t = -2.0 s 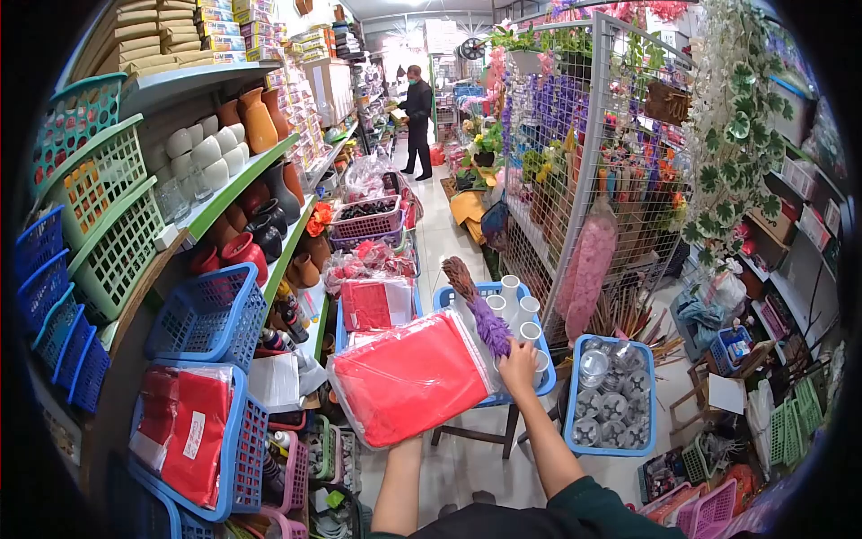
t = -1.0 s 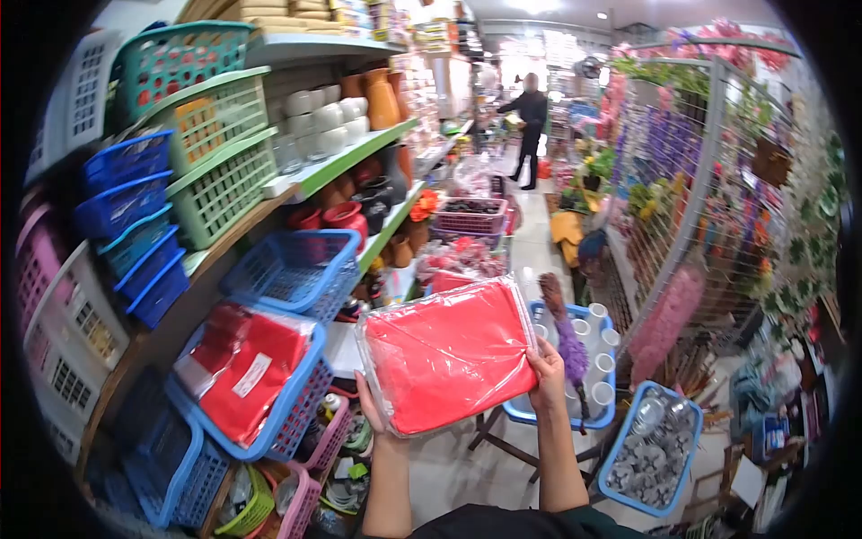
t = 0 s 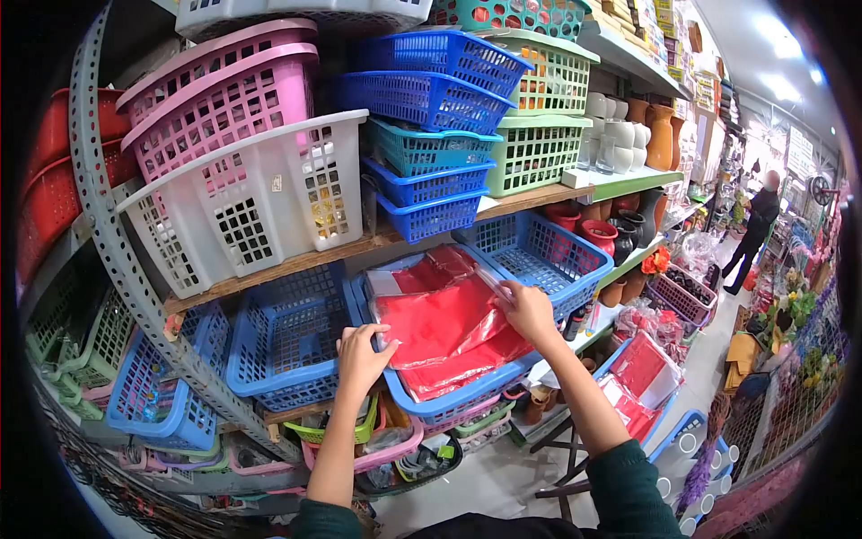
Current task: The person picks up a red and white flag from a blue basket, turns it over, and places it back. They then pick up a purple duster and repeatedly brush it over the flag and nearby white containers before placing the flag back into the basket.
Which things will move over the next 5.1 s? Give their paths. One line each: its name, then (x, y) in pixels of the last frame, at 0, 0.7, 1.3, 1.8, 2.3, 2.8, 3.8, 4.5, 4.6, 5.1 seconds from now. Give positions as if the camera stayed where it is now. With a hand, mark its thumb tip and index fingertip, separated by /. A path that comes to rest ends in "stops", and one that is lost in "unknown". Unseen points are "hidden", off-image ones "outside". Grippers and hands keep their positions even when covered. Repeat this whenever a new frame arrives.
red flag in clear plastic wrap: (438, 317) (424, 298) (423, 279) stops
red and white flag in labelled plastic wrap: (648, 369) (648, 369) (648, 369) (648, 369) (648, 369) (648, 369) (648, 370) (656, 362) (660, 359) (662, 381)
left hand: (396, 345)/(386, 332) (409, 358)/(404, 348) (422, 363)/(400, 342) (554, 435)/(555, 422) (629, 457)/(630, 450) (643, 386)/(643, 380) (630, 359)/(625, 345) (647, 356)/(653, 352) (649, 347)/(657, 341) (626, 354)/(644, 357)
right hand: (496, 302)/(502, 285) (478, 330)/(477, 322) (471, 339)/(474, 313) (561, 422)/(561, 403) (642, 455)/(646, 444) (661, 375)/(664, 370) (648, 395)/(661, 397) (653, 385)/(652, 388) (655, 378)/(652, 376) (690, 402)/(692, 398)

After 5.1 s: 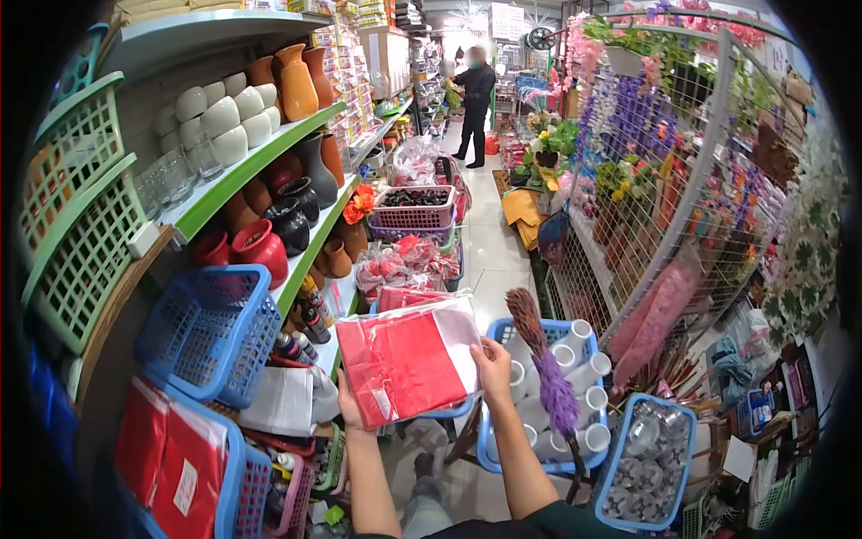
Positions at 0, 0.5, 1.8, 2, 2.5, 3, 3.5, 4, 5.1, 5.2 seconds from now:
red and white flag in labelled plastic wrap: (411, 360) (455, 439) (490, 459) (500, 461) (498, 453) (493, 442) (495, 423) (491, 424) (472, 451) (479, 452)
purple and brown feather duster: (550, 375) (550, 375) (546, 422) (596, 402) (599, 401) (558, 422) (494, 494) (478, 510) (562, 390) (566, 394)
left hand: (340, 369)/(367, 352) (416, 445)/(420, 425) (469, 477)/(444, 483) (478, 476)/(458, 492) (499, 456)/(507, 481) (501, 417)/(527, 431) (469, 435)/(500, 433) (449, 466)/(472, 449) (436, 474)/(454, 443) (444, 471)/(463, 440)
right hand: (471, 347)/(472, 338) (531, 422)/(529, 412) (595, 485)/(599, 466) (609, 484)/(622, 463) (602, 475)/(612, 458) (591, 490)/(593, 475) (579, 517)/(570, 512) (571, 528)/(561, 526) (584, 425)/(583, 412) (591, 432)/(575, 421)

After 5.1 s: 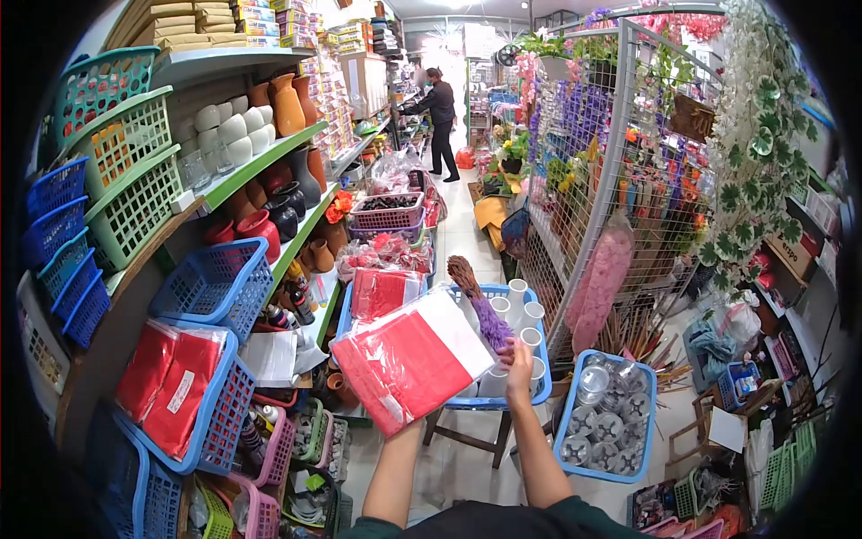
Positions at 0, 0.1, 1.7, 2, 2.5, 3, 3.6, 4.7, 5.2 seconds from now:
purple and brown feather duster: (486, 315) (485, 312) (483, 310) (485, 312) (395, 395) (450, 361) (430, 371) (509, 321) (472, 322)
right hand: (508, 344)/(511, 339) (511, 345)/(500, 340) (497, 352)/(505, 329) (510, 359)/(512, 335) (485, 432)/(471, 413) (514, 424)/(507, 406) (515, 427)/(506, 408) (542, 394)/(543, 369) (514, 389)/(511, 363)

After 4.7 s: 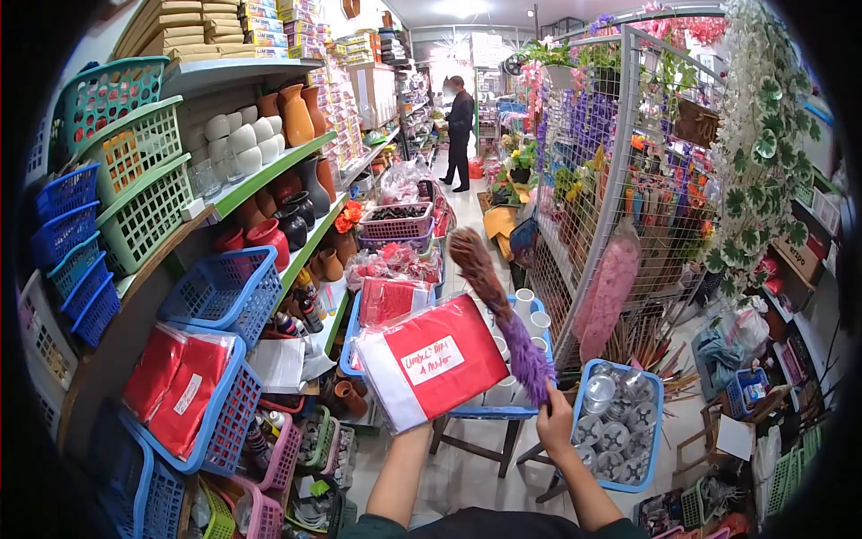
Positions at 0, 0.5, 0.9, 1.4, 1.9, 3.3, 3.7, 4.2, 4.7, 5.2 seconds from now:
red and white flag in labelled plastic wrap: hidden hidden hidden hidden (426, 361) (217, 354) (198, 388) (192, 399) stops
purple and brown feather duster: (513, 330) (477, 332) (493, 307) (487, 317) (477, 305) stops
right hand: (546, 403)/(547, 378) (519, 398)/(515, 372) (508, 357)/(508, 330) (505, 347)/(511, 329) (492, 353)/(497, 332) (219, 313)/(218, 293) (196, 335)/(194, 321) (207, 358)/(205, 350) (216, 366)/(208, 349) (289, 358)/(278, 341)

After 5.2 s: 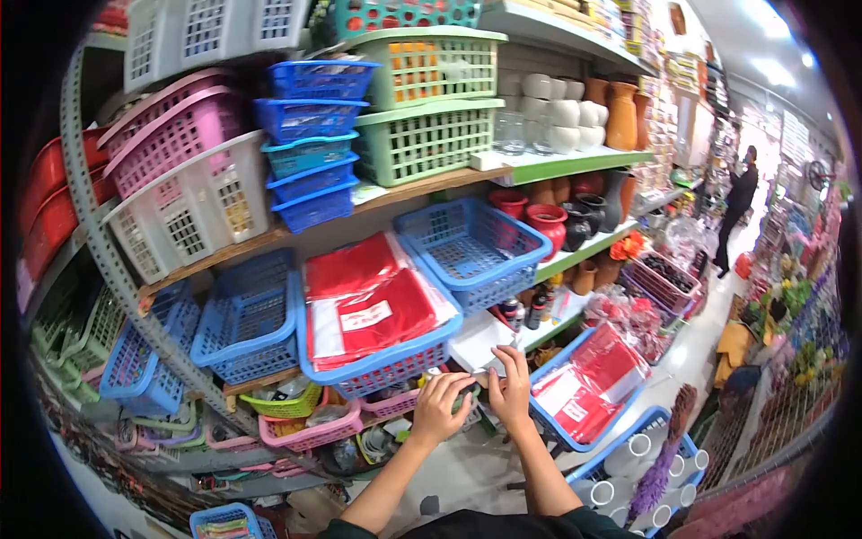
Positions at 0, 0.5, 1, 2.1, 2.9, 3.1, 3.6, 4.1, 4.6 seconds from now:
red and white flag in labelled plastic wrap: (570, 403) (570, 403) (578, 396) (584, 388) (575, 447) hidden hidden hidden hidden
purple and brown feather duster: (660, 465) (660, 465) (660, 465) (660, 465) (660, 465) (660, 465) (666, 465) (542, 485) (623, 490)
left hand: (469, 395)/(472, 379) (559, 408)/(565, 395) (576, 383)/(579, 372) (557, 369)/(554, 366) unknown
right hand: (492, 371)/(495, 351) (586, 401)/(595, 388) (592, 404)/(606, 400) (612, 412)/(618, 409) (622, 484)/(631, 475) (639, 498)/(650, 491) (639, 509)/(663, 496) outside outside

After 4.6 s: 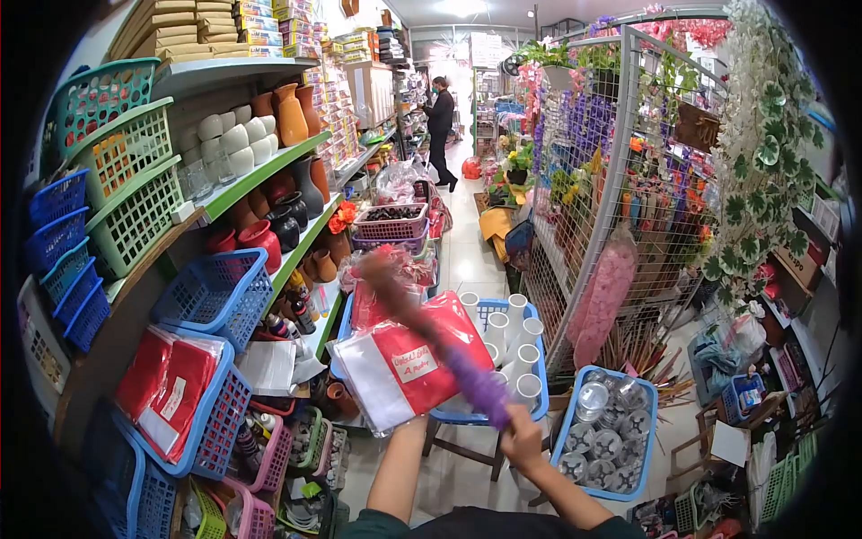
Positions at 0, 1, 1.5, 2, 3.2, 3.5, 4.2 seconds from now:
red and white flag in labelled plastic wrap: hidden hidden hidden hidden (422, 356) (467, 347) (429, 381)
purple and brown feather duster: (453, 358) (536, 331) (473, 353) (410, 387) (466, 286) stops
right hand: (507, 424)/(502, 401) (543, 405)/(549, 387) (522, 416)/(513, 395) (491, 432)/(475, 419) (506, 352)/(496, 342) (542, 344)/(516, 332) (417, 441)/(403, 401)

